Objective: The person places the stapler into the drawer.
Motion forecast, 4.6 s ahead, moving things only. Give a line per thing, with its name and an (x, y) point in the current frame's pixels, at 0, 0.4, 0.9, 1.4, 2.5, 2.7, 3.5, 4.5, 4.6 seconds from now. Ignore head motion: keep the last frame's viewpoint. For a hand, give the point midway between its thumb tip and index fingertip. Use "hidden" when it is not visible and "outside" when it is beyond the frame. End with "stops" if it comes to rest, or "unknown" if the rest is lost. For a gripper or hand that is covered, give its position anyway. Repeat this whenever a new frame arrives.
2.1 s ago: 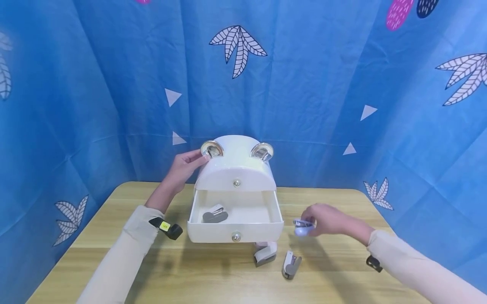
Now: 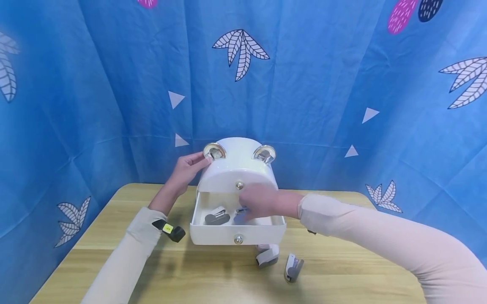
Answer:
gray and white mini stapler: (293, 268) (293, 268) (293, 268) (293, 268) (291, 269) (291, 269) (298, 251) (255, 200) (254, 202)
right hand: (244, 216) (235, 214) (240, 210) (265, 201) (293, 267) (291, 268) (302, 257) (264, 198) (260, 200)

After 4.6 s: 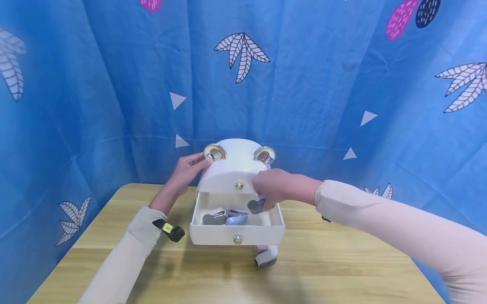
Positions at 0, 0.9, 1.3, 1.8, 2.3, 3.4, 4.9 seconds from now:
gray and white mini stapler: (257, 204) (255, 219) (258, 218) (258, 217) (258, 217) (258, 217) hidden
white rectangular drawer with pearl knob: (237, 224) (237, 224) (237, 224) (237, 224) (237, 224) (237, 221) (236, 203)
right hand: (262, 203) (259, 216) (257, 213) (249, 218) (243, 256) (231, 245) (231, 213)

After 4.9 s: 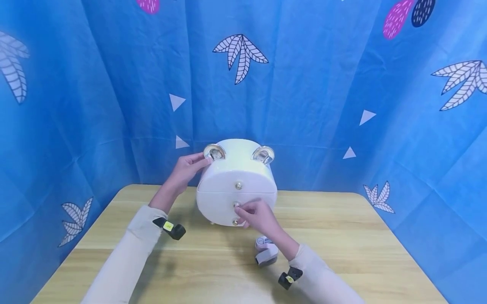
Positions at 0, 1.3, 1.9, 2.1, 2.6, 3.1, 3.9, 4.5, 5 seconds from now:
right hand: (232, 213) (226, 228) (230, 229) (231, 227) (233, 229) (233, 224) (234, 223) (234, 230) (238, 227)

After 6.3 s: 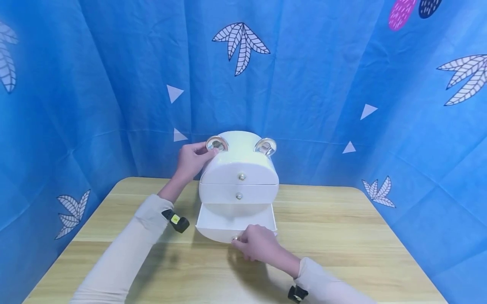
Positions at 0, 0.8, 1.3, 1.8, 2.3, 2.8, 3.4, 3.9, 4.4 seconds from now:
gray and white mini stapler: hidden (265, 255) (276, 265) (274, 219) (262, 222) (257, 225) (250, 228) stops
right hand: (236, 250) (269, 254) (280, 265) (276, 223) (260, 220) (253, 225) (257, 218) (277, 215) (274, 234)

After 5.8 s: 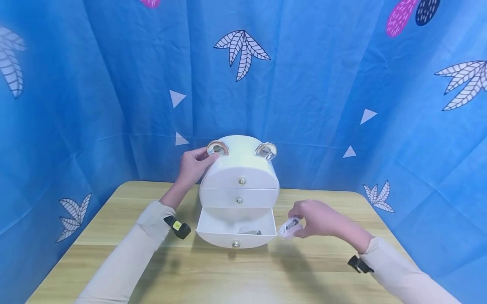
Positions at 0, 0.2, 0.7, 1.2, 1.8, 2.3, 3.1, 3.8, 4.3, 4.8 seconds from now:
pale pink mini stapler: (290, 227) (288, 217) (271, 218) (266, 220) (236, 219) (236, 219) (236, 219) (236, 219) (236, 219) hidden
white curved drawer with pearl knob: (237, 231) (237, 231) (237, 231) (237, 231) (237, 231) (237, 231) (237, 232) (239, 231) (238, 222) (238, 217)
right hand: (292, 230) (289, 220) (270, 220) (263, 223) (262, 219) (245, 228) (233, 253) (230, 247) (231, 233) (231, 221)

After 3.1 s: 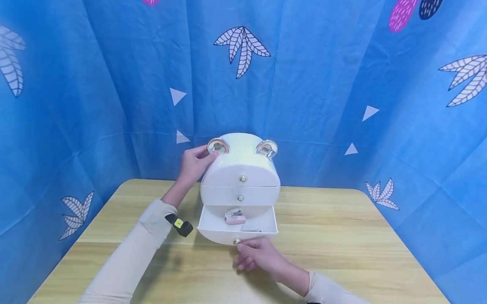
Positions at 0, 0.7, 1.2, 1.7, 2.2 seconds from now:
white curved drawer with pearl knob: (237, 229) (239, 227) (239, 219) (238, 214) (238, 213)
right hand: (233, 250) (231, 244) (231, 230) (231, 218) (232, 217)

